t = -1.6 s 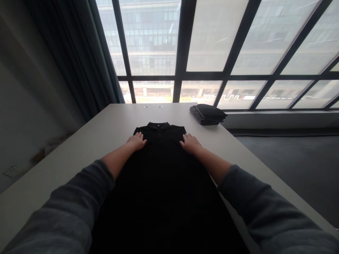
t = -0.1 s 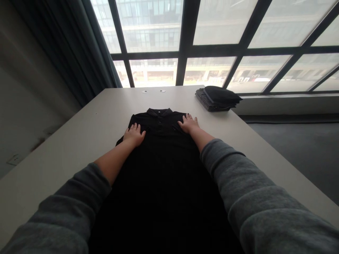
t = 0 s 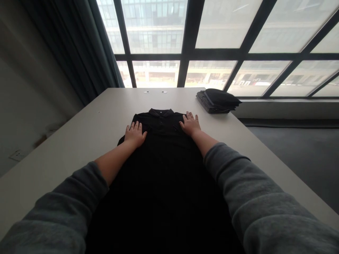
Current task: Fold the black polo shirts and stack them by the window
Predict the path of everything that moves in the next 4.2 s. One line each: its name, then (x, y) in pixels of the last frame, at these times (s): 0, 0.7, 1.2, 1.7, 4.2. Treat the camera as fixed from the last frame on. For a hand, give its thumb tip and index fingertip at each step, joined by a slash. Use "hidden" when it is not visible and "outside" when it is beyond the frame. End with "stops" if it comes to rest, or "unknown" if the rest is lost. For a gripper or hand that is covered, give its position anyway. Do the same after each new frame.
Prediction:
left hand: (146, 133)/(142, 125) (120, 230)/(126, 203) (170, 209)/(171, 186) (140, 207)/(139, 185) outside
right hand: (179, 122)/(183, 116) (193, 236)/(181, 205) (187, 208)/(187, 183) (209, 208)/(211, 185) (155, 125)/(159, 123)

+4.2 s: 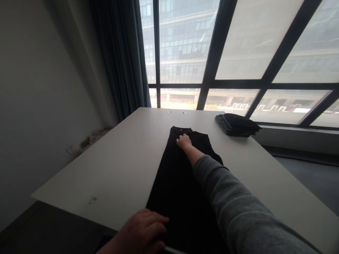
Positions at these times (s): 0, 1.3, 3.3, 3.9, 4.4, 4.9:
black polo shirt: (184, 173) (187, 171) (192, 169) (191, 169) (183, 170) (183, 170)
left hand: (161, 238)/(165, 233) (160, 235)/(168, 235) (232, 248)/outside (249, 251)/(250, 253) (185, 236)/(185, 239) (180, 251)/(194, 248)

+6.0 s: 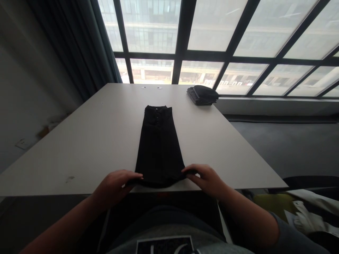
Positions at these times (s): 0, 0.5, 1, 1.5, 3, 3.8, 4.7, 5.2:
black polo shirt: (159, 140) (159, 138) (159, 137) (160, 147) (160, 158) (161, 157) (160, 154) (160, 166)
left hand: (134, 182)/(141, 177) (143, 145)/(143, 143) (161, 154)/(162, 143) (153, 142)/(153, 136) (145, 129)/(145, 129) (154, 129)/(154, 123) (155, 148)/(159, 137) (136, 194)/(152, 185)
right hand: (186, 175)/(181, 173) (176, 145)/(175, 143) (166, 155)/(163, 143) (169, 146)/(166, 137) (176, 129)/(171, 128) (170, 128)/(168, 124) (166, 144)/(163, 132) (189, 197)/(171, 186)

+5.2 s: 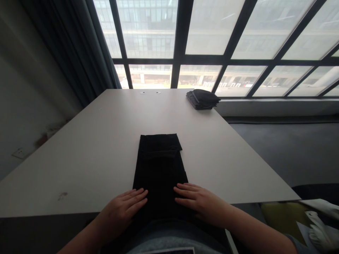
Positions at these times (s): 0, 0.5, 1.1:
black polo shirt: (160, 175) (161, 162) (162, 158)
left hand: (134, 210)/(151, 200) (139, 151)/(139, 151) (157, 145)/(157, 140)
right hand: (193, 212)/(172, 200) (181, 148)/(180, 149) (169, 143)/(166, 137)

